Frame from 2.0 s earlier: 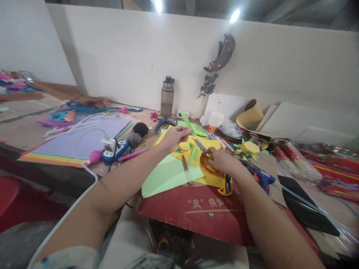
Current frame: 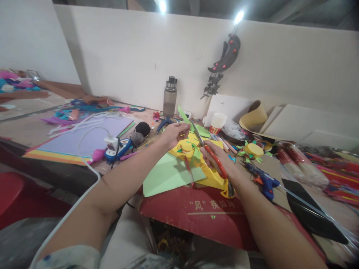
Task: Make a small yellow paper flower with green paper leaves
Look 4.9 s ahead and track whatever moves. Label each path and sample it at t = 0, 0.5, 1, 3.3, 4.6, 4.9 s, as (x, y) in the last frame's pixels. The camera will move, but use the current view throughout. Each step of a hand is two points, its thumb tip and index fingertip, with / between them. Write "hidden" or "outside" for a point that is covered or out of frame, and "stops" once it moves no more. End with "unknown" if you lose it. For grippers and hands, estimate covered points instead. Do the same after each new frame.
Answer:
light green paper strip: (185, 117) (186, 117) (185, 116) (187, 120) (200, 131) (199, 131)
red and yellow handled scissors: (206, 147) (206, 147) (205, 147) (204, 148) (216, 143) (213, 144)
left hand: (191, 125)/(189, 127) (192, 125)/(189, 128) (192, 125)/(188, 127) (193, 127)/(189, 128) (205, 137)/(197, 139) (201, 136)/(197, 137)
right hand: (197, 150)/(200, 151) (197, 151)/(200, 151) (197, 150)/(199, 149) (195, 150)/(197, 149) (202, 144)/(208, 138) (201, 142)/(208, 138)

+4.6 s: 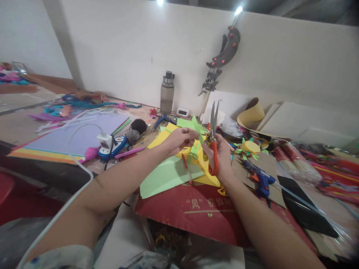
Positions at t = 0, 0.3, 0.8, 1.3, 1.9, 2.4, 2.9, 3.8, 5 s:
light green paper strip: (197, 129) (197, 128) (177, 111) (182, 114) (178, 111) (187, 121) (190, 122) (192, 126) (193, 126)
red and yellow handled scissors: (213, 140) (210, 142) (203, 146) stops
left hand: (203, 134)/(194, 137) (198, 133)/(194, 135) (178, 114)/(177, 115) (183, 118)/(181, 119) (178, 114)/(177, 115) (187, 123)/(185, 125) (191, 128)/(189, 129) (194, 128)/(189, 130) (194, 131)/(190, 133)
right hand: (199, 142)/(206, 136) (198, 140)/(205, 135) (193, 147)/(196, 149) (193, 146)/(195, 151) (193, 147)/(195, 152) (192, 146)/(199, 154) stops

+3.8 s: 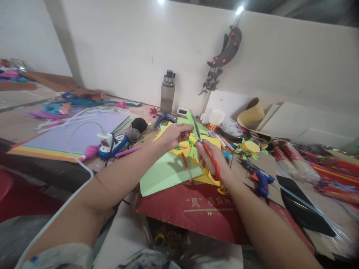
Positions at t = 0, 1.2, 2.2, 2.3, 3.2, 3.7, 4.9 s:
light green paper strip: (192, 125) (194, 126) (195, 127) (195, 127) (193, 129) (198, 141) (199, 145)
red and yellow handled scissors: (203, 145) (203, 145) (204, 146) (204, 146) (208, 142) (217, 137) (216, 138)
left hand: (194, 128)/(190, 129) (195, 130)/(190, 132) (196, 131)/(191, 133) (196, 131)/(190, 133) (193, 132)/(189, 133) (197, 147)/(191, 147) (203, 145)/(198, 146)
right hand: (192, 143)/(199, 152) (193, 143)/(199, 151) (192, 142)/(201, 153) (193, 142)/(201, 153) (197, 138)/(202, 145) (203, 139)/(208, 134) (205, 137)/(210, 133)

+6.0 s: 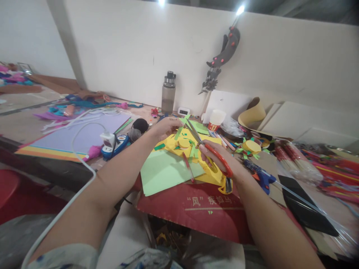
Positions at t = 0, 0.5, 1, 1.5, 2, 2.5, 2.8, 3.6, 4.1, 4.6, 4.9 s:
light green paper strip: (182, 127) (181, 135) (181, 136) (180, 136) (177, 138) (180, 140) (181, 141) (182, 141) (183, 140) (183, 140) (187, 143)
red and yellow handled scissors: (204, 145) (204, 145) (203, 145) (204, 145) (204, 146) (214, 147) (213, 148) (213, 150) (213, 151) (214, 150) (224, 158)
left hand: (184, 125)/(181, 126) (187, 133)/(184, 130) (188, 134)/(184, 130) (188, 134)/(183, 132) (188, 135)/(181, 133) (188, 137)/(183, 135) (191, 138)/(185, 136) (191, 138)/(185, 136) (191, 135)/(185, 134) (192, 135)/(186, 135) (194, 142)/(189, 140)
right hand: (197, 145)/(203, 154) (197, 144)/(203, 154) (197, 144)/(204, 155) (197, 145)/(203, 154) (195, 148)/(206, 156) (208, 147)/(214, 147) (212, 149)/(215, 148) (212, 152)/(216, 150) (213, 153)/(216, 149) (209, 146)/(213, 145) (196, 142)/(196, 138)

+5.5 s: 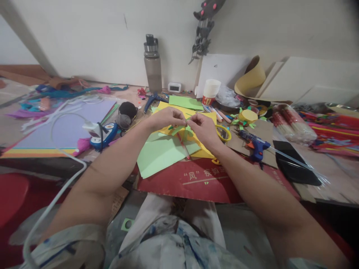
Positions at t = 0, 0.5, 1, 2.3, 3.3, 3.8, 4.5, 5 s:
light green paper strip: (181, 127) (189, 118) (188, 123) (189, 119) (183, 117) (190, 111) (186, 110) (177, 102)
red and yellow handled scissors: (215, 132) (215, 132) (215, 132) (215, 132) (215, 132) (215, 132) (209, 128) (213, 111)
left hand: (187, 124)/(184, 126) (190, 124)/(187, 125) (187, 127)/(186, 128) (187, 124)/(185, 124) (188, 122)/(185, 121) (194, 117)/(190, 118) (188, 111)/(185, 115) (184, 107)/(179, 109)
right hand: (187, 121)/(190, 124) (193, 117)/(195, 120) (191, 120)/(191, 122) (193, 121)/(193, 123) (190, 123)/(193, 125) (196, 117)/(198, 120) (203, 123)/(210, 121) (204, 119)/(207, 107)

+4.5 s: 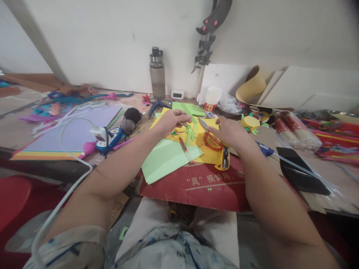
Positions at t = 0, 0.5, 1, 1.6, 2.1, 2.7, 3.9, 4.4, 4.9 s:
light green paper strip: (190, 116) (180, 108) (174, 101) (175, 102) (176, 103) (176, 103) (176, 103) stops
red and yellow handled scissors: (211, 134) (215, 117) (200, 123) (196, 126) (196, 127) (195, 128) (193, 128) stops
left hand: (191, 117)/(188, 120) (187, 113)/(182, 114) (177, 105)/(174, 105) (178, 105)/(176, 106) (178, 105)/(176, 106) (178, 105)/(177, 106) (178, 106)/(176, 108) (181, 108)/(178, 111) (182, 108)/(178, 110)
right hand: (206, 128)/(213, 126) (207, 124)/(209, 113) (192, 128)/(196, 126) (189, 130)/(196, 133) (188, 130)/(195, 133) (188, 128)/(194, 133) (188, 129)/(195, 134) (187, 129)/(194, 134) (184, 130)/(193, 135)

